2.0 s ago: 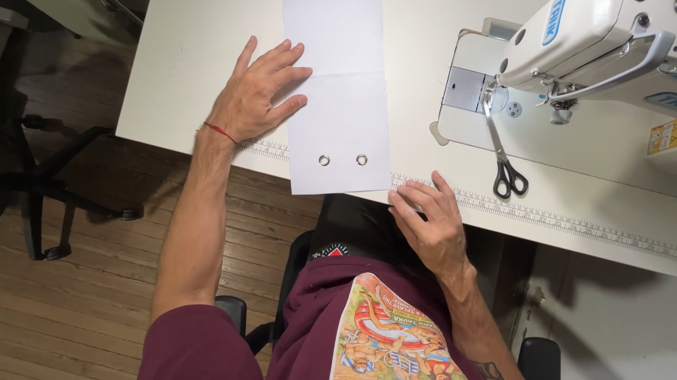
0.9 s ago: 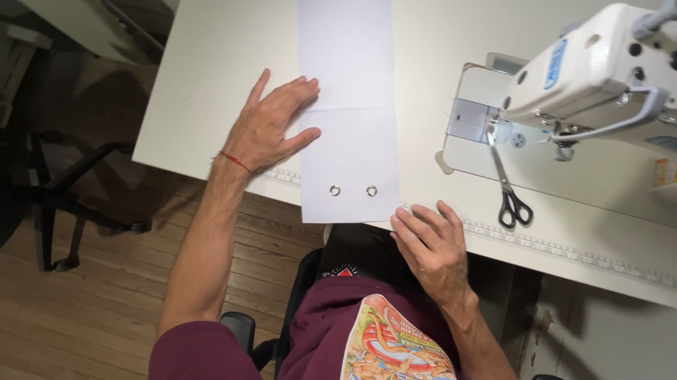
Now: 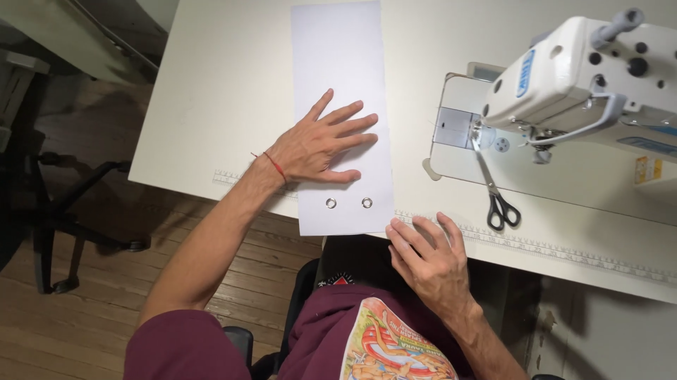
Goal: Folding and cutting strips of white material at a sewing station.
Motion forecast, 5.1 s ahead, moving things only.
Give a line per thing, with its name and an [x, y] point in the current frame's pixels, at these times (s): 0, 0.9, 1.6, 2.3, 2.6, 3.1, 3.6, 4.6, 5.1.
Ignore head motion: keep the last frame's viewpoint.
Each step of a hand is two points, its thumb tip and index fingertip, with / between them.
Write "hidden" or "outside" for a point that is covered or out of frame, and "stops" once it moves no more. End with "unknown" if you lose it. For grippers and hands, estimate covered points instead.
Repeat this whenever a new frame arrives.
white fabric strip with two eyelets: [342, 114] [404, 124] [425, 113] [408, 124] [404, 127] [419, 129] [426, 116] [431, 110] [432, 110]
black-handled scissors: [493, 190] [490, 190] [570, 200] stops
left hand: [360, 177]/[376, 139] [408, 194]/[432, 154] [431, 178]/[452, 140] [452, 137]/[462, 90] [458, 101]/[471, 65] [448, 151]/[458, 102] [456, 136]/[465, 95] [460, 134]/[472, 91] [461, 135]/[471, 93]
right hand: [393, 243]/[388, 230] [464, 237]/[470, 209] [442, 243]/[447, 220] [445, 246]/[439, 230] [445, 246]/[441, 230] [457, 252]/[449, 239] [451, 245]/[447, 226] stops

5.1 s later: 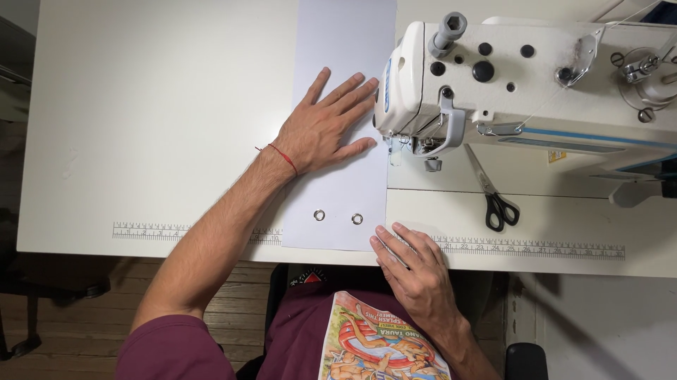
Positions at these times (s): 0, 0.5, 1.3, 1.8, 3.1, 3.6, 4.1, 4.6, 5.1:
white fabric strip with two eyelets: [341, 119] [342, 131] stops
left hand: [374, 142]/[378, 95] [378, 142]/[381, 94] [379, 142]/[382, 95] [379, 144]/[381, 96] [377, 146]/[380, 95] [377, 145]/[379, 97] [377, 145]/[380, 99] [377, 152]/[383, 110] [381, 222]/[380, 153]
right hand: [382, 258]/[371, 240] [384, 259]/[387, 242] [383, 259]/[384, 244] [385, 258]/[384, 243] [384, 260]/[381, 248] [385, 260]/[381, 249] [384, 258]/[382, 248] [383, 259]/[379, 249] [428, 177]/[447, 148]

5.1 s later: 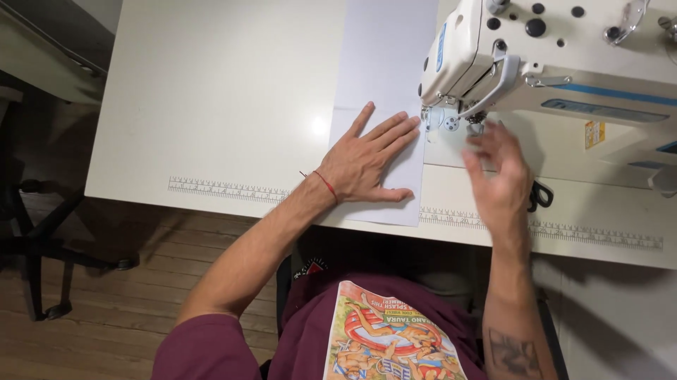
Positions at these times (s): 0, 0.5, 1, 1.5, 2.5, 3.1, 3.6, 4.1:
white fabric strip with two eyelets: [381, 106] [382, 104] [382, 102] [382, 106] [384, 93] [385, 86] [385, 84] [384, 78]
left hand: [415, 194]/[418, 130] [416, 192]/[420, 128] [413, 194]/[418, 125] [411, 198]/[418, 129] [416, 182]/[419, 117] [416, 174]/[420, 110] [404, 209]/[408, 166] [413, 186]/[400, 164]
right hand: [466, 150]/[487, 123] [473, 119]/[481, 104] [612, 177]/[654, 164] [606, 183]/[620, 173] [411, 229]/[414, 210] [422, 222]/[427, 198] [421, 219]/[427, 197] [420, 214]/[422, 196]

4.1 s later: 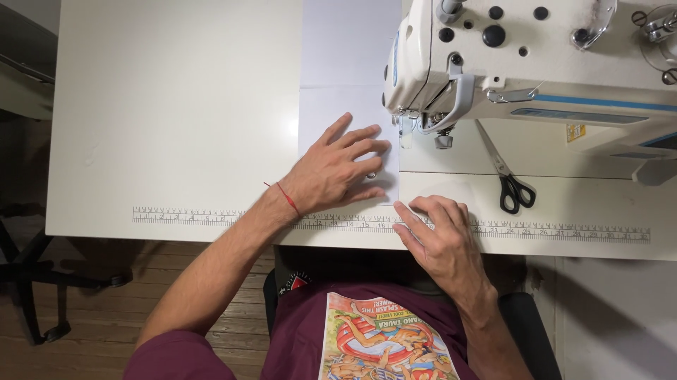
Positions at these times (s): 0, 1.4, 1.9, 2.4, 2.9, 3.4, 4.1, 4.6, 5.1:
white fabric strip with two eyelets: [349, 83] [352, 57] [349, 46] [348, 32] [347, 20] [347, 17] [338, 13] [228, 95] [179, 127]
black-handled scissors: [505, 174] [505, 174] [505, 174] [505, 174] [505, 174] [505, 174] [511, 184] [514, 205] [355, 210]
left hand: [388, 196]/[374, 172] [386, 165]/[380, 105] [384, 152]/[393, 92] [384, 135]/[393, 75] [384, 121]/[392, 63] [383, 121]/[392, 61] [384, 117]/[391, 69] [331, 162]/[305, 107] [308, 168]/[269, 128]
right hand: [397, 226]/[397, 208] [520, 187]/[537, 175] [566, 185]/[634, 171] [568, 186]/[639, 173] [567, 186]/[640, 174] [571, 194]/[604, 178] [513, 208]/[518, 191] [522, 237]/[524, 210] [371, 221]/[370, 240]

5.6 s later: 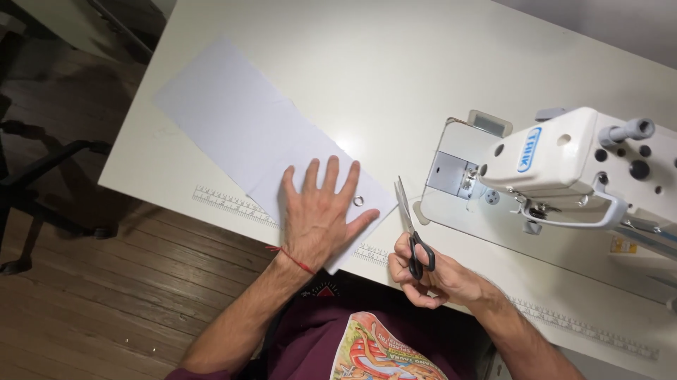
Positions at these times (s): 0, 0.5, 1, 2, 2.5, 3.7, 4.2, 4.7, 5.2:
white fabric strip with two eyelets: [273, 148] [269, 145] [269, 144] [268, 144] [264, 146] [258, 149] [258, 149] [291, 225] [447, 313]
black-handled scissors: [411, 232] [414, 258] [407, 265] [404, 235] [420, 263] [546, 330] [576, 248] [573, 236] [588, 241]
left hand: [378, 213]/[354, 161] [372, 213]/[366, 175] [377, 210]/[375, 178] [379, 206]/[377, 177] [374, 196]/[389, 162] [449, 171]/[449, 142] [324, 197]/[372, 117] [360, 227]/[339, 206] [425, 277]/[434, 252]
right hand: [420, 245]/[410, 263] [427, 274]/[416, 289] [416, 283]/[412, 298] [405, 248]/[401, 264] [412, 276]/[416, 294] [524, 360]/[502, 354] [547, 254]/[577, 265] [562, 244]/[565, 232] [450, 352]/[453, 349]

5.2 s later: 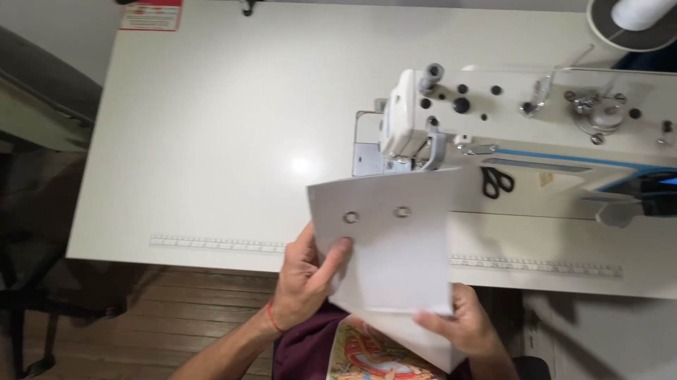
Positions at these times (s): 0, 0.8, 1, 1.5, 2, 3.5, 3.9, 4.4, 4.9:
white fabric strip with two eyelets: [389, 277] [350, 259] [348, 254] [344, 246] [345, 242] [346, 237] [342, 236] [342, 226] [344, 230]
left hand: [343, 245]/[349, 222] [385, 278]/[395, 206] [383, 272]/[391, 196] [378, 261]/[386, 186] [377, 257]/[387, 182] [384, 249]/[389, 175] [381, 248]/[386, 173] [380, 242]/[385, 168] [384, 249]/[387, 173]
right hand: [415, 315]/[419, 312] [392, 289]/[386, 306] [385, 295]/[398, 315] [383, 291]/[381, 303] [383, 291]/[378, 300] [433, 173]/[429, 174] [527, 193]/[536, 188] [526, 253]/[529, 252] [401, 335]/[402, 328]

